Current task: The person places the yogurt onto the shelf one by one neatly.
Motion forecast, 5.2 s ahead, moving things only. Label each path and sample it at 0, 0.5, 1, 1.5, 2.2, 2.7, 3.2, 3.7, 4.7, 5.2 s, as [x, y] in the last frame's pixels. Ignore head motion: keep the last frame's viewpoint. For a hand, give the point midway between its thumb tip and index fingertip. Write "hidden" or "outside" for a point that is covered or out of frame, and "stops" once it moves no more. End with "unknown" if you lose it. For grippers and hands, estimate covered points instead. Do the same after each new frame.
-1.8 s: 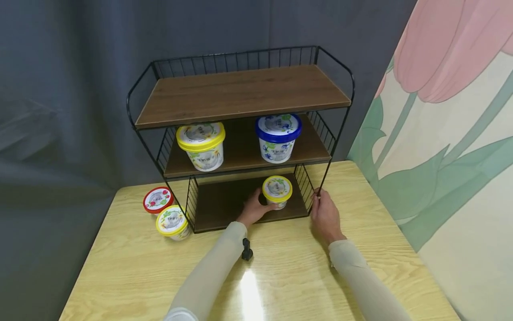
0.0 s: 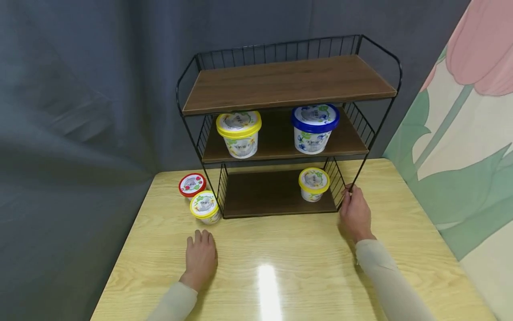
small yogurt cup with yellow lid: [205, 207] [205, 207] [205, 207] [205, 208] [212, 224] [235, 216] [260, 202] [269, 187] [279, 184] [279, 184]
left hand: [217, 242] [211, 229] [207, 212] [208, 210] [213, 226] [237, 220] [261, 204] [271, 186] [274, 185] [271, 229]

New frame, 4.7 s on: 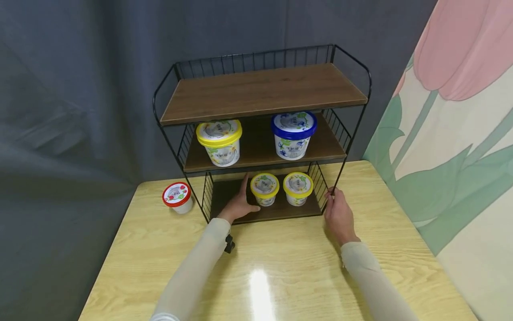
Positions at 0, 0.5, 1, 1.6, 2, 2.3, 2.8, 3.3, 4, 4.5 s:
left hand: [259, 191] [258, 236] [252, 251] [183, 216] [177, 204] [176, 200] [177, 196] stops

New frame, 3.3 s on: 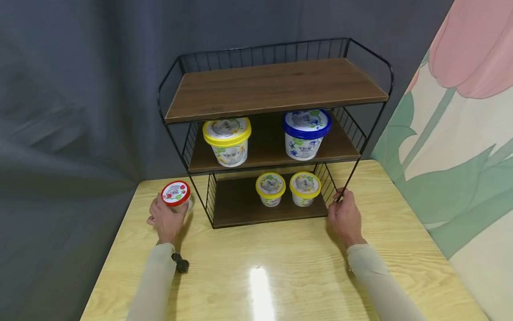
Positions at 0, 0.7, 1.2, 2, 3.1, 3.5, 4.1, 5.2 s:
small yogurt cup with red lid: [176, 195] [178, 199] [178, 199] [177, 200] [182, 213] [186, 235] [215, 243] [239, 215]
left hand: [176, 196] [177, 196] [178, 193] [178, 197] [185, 210] [192, 232] [222, 241] [244, 213]

